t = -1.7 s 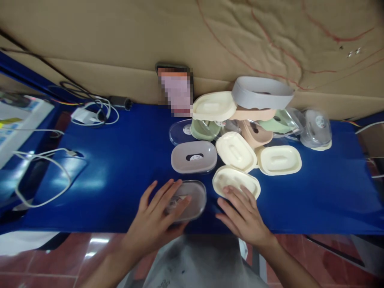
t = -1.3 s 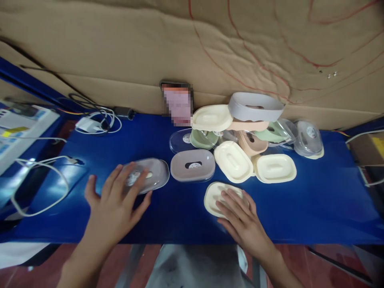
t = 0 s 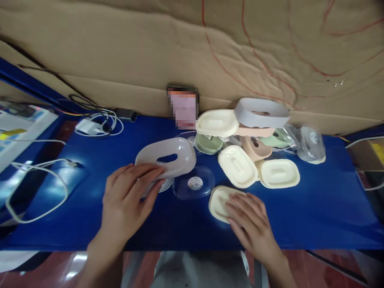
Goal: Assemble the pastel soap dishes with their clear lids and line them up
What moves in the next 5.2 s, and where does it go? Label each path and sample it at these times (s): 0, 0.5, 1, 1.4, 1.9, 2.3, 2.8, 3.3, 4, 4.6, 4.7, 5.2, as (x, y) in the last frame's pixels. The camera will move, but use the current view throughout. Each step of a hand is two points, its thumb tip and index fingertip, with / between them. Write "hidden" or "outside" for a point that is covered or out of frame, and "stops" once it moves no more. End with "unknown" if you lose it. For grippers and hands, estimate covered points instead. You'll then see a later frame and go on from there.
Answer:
cream soap dish base: (229, 204) (222, 203) (227, 216) (221, 214) hidden hidden hidden hidden hidden hidden hidden hidden
grey slotted soap dish tray: (166, 158) (209, 231) (227, 221) (221, 216) (221, 215) (218, 200) (219, 198) (216, 200) (163, 220) (138, 194) stops
clear lid with sticker: (194, 183) (194, 183) (194, 183) (194, 183) (195, 181) (217, 196) (219, 195) (216, 198) (161, 221) (136, 193) stops
cream soap dish base: (238, 166) (238, 166) (238, 166) (238, 166) (238, 166) (238, 166) (238, 166) (238, 166) (238, 166) (209, 196) (210, 198) (213, 181)
cream soap dish base: hidden hidden hidden hidden hidden hidden hidden hidden hidden (213, 184) (221, 191) (221, 191)
left hand: (159, 180)/(164, 171) (195, 245)/(204, 245) (211, 242)/(222, 238) (216, 236)/(225, 230) (196, 196)/(204, 180) (217, 215)/(222, 201) (222, 217)/(223, 193) (218, 219)/(223, 194) (165, 230)/(166, 213) (183, 218)/(193, 207) (201, 216)/(210, 207) (205, 197)/(209, 193)
right hand: (229, 216)/(221, 206) (240, 231)/(234, 214) (241, 244)/(264, 231) (239, 227)/(235, 217) (239, 230)/(232, 221) (229, 213)/(231, 196) (230, 212)/(230, 195) (230, 215)/(227, 201) (234, 206)/(236, 190) (232, 218)/(223, 212) (244, 201)/(237, 191) (246, 174)/(243, 163)

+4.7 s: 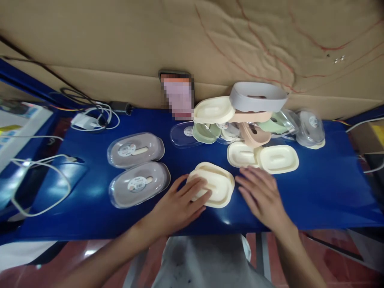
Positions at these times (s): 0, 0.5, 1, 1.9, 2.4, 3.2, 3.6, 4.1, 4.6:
cream soap dish base: (210, 185) (212, 169) (201, 156) (221, 213) (200, 205) (202, 201) hidden hidden hidden
peach slotted soap dish tray: (254, 134) (254, 134) (254, 134) (262, 175) (197, 205) (201, 203) (200, 202) (207, 209) (208, 208)
clear lid with sticker: hidden hidden hidden (212, 131) (212, 131) (212, 131) (212, 131) (214, 131) (216, 203)
left hand: (202, 203)/(210, 193) (205, 184)/(209, 179) (194, 173)/(198, 171) (204, 224)/(211, 223) (183, 222)/(167, 219) (184, 213)/(190, 201) (186, 199)/(193, 184) (214, 150)/(213, 132) (182, 207)/(192, 190)
right hand: (243, 187)/(236, 177) (245, 161)/(241, 149) (237, 174)/(230, 165) (290, 186)/(279, 174) (216, 244)/(211, 221) (218, 219)/(204, 214) (216, 219)/(206, 213) (217, 226)/(211, 217) (232, 231)/(253, 199)

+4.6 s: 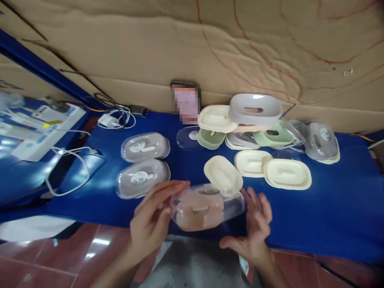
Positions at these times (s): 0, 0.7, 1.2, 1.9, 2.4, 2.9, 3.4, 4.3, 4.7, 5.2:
cream soap dish base: (223, 175) (223, 175) (223, 175) (223, 175) (223, 175) (223, 175) (203, 184) (213, 182) (211, 183) hidden
peach slotted soap dish tray: (200, 209) (199, 212) (195, 207) (182, 212) (145, 203) (120, 180) stops
clear lid with sticker: (208, 206) (204, 225) (202, 213) (183, 212) (143, 202) (115, 180) stops
grey slotted soap dish tray: (255, 110) (255, 110) (255, 110) (255, 110) (255, 110) (255, 110) (255, 110) (210, 182) (210, 183) (210, 196)
left hand: (175, 204)/(186, 189) (184, 221)/(196, 202) (188, 228)/(183, 190) (173, 230)/(172, 204) (136, 223)/(130, 200) (112, 197)/(102, 175) (192, 205)/(203, 194) (202, 197)/(210, 185) (203, 202)/(209, 184) (204, 220)/(205, 203)
right hand: (224, 239)/(248, 208) (231, 219)/(211, 211) (216, 239)/(210, 213) (203, 225)/(184, 222) (166, 215)/(141, 210) (180, 197)/(169, 180) (224, 199)/(217, 181) (221, 202)/(210, 196) (220, 197)/(212, 186) (232, 171)/(223, 160)

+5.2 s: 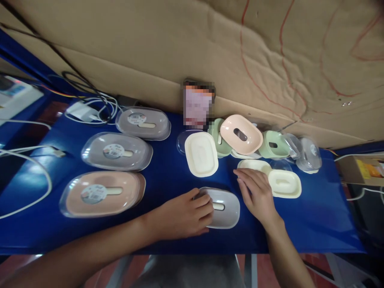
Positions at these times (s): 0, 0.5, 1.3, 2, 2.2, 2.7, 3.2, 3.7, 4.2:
grey slotted soap dish tray: (217, 208) (217, 215) (217, 215) (217, 220) (216, 220) (220, 221) (191, 212) (132, 119) (131, 116)
clear lid with sticker: (183, 142) (183, 142) (188, 159) (220, 218) (220, 220) (222, 220) (192, 213) (129, 111) (129, 108)
cream soap dish base: (201, 154) (209, 160) (220, 176) stops
left hand: (210, 234)/(211, 215) (190, 168)/(202, 150) (185, 177)/(185, 162) (204, 237)/(214, 225) (208, 241)/(213, 228) (212, 240)/(217, 225) (178, 227)/(189, 200) (136, 137)/(117, 96) (134, 139)/(123, 95)
right hand: (239, 182)/(232, 171) (226, 191)/(221, 176) (226, 197)/(224, 184) (229, 235)/(220, 224) (231, 233)/(220, 226) (230, 235)/(225, 226) (215, 232)/(218, 215) (225, 216)/(221, 200) (243, 200)/(240, 186)

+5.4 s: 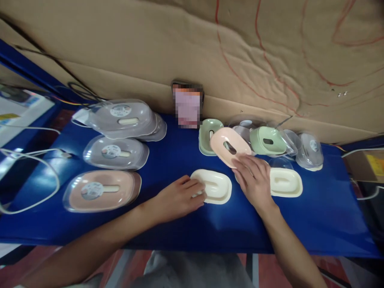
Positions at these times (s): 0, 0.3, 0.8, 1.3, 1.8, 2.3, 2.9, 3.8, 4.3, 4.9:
cream soap dish base: (211, 186) (213, 197) (211, 181) (210, 183) hidden hidden hidden hidden hidden hidden
peach slotted soap dish tray: (230, 148) (208, 179) (211, 179) (210, 185) (210, 184) (210, 181) (209, 179) (172, 165) (166, 158) (166, 158)
clear lid with sticker: (285, 142) (285, 142) (285, 142) (288, 145) (242, 166) (214, 181) (212, 179) (175, 164) (167, 157) (167, 157)
green slotted soap dish tray: (268, 142) (268, 142) (268, 142) (268, 142) (268, 142) (268, 142) (268, 142) (268, 142) (261, 157) (262, 139)
left hand: (202, 200)/(204, 196) (201, 193)/(218, 193) (200, 191)/(209, 186) (204, 199)/(207, 192) (203, 198)/(213, 185) (203, 195)/(208, 179) (206, 200)/(206, 164) (164, 180)/(175, 153) (207, 199)/(219, 184) (243, 207)/(249, 190)
right hand: (236, 172)/(233, 162) (226, 197)/(219, 192) (214, 197)/(209, 182) (276, 159)/(291, 142) (247, 181)/(249, 172) (222, 199)/(214, 184) (219, 193)/(208, 183) (219, 194)/(211, 182) (245, 170)/(255, 156) (266, 164)/(272, 152)

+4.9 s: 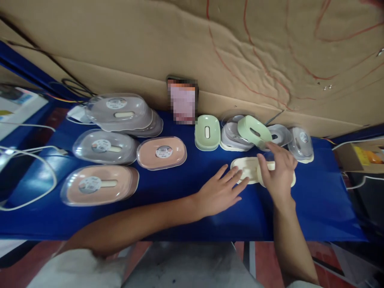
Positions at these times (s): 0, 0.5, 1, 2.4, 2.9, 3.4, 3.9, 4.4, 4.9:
green slotted soap dish tray: (255, 133) (239, 155) (215, 179) (213, 182) (205, 185) (187, 189) (183, 191) (184, 193) (162, 187)
cream soap dish base: (247, 170) (215, 183) (215, 180) hidden hidden hidden hidden hidden hidden
clear lid with sticker: (238, 132) (238, 132) (238, 132) (215, 181) (206, 183) (187, 188) (182, 190) (184, 192) (160, 186)
left hand: (238, 198)/(243, 181) (202, 193)/(209, 183) (203, 193)/(211, 182) (205, 200)/(214, 177) (196, 201)/(205, 182) (179, 206)/(183, 190) (173, 208)/(174, 191) (172, 210)/(178, 194) (174, 229)/(191, 221)
right hand: (258, 156)/(264, 144) (241, 177)/(237, 169) (217, 198)/(210, 189) (222, 199)/(220, 188) (218, 201)/(210, 191) (206, 205)/(192, 197) (204, 205)/(187, 200) (202, 209)/(189, 205) (246, 180)/(261, 163)

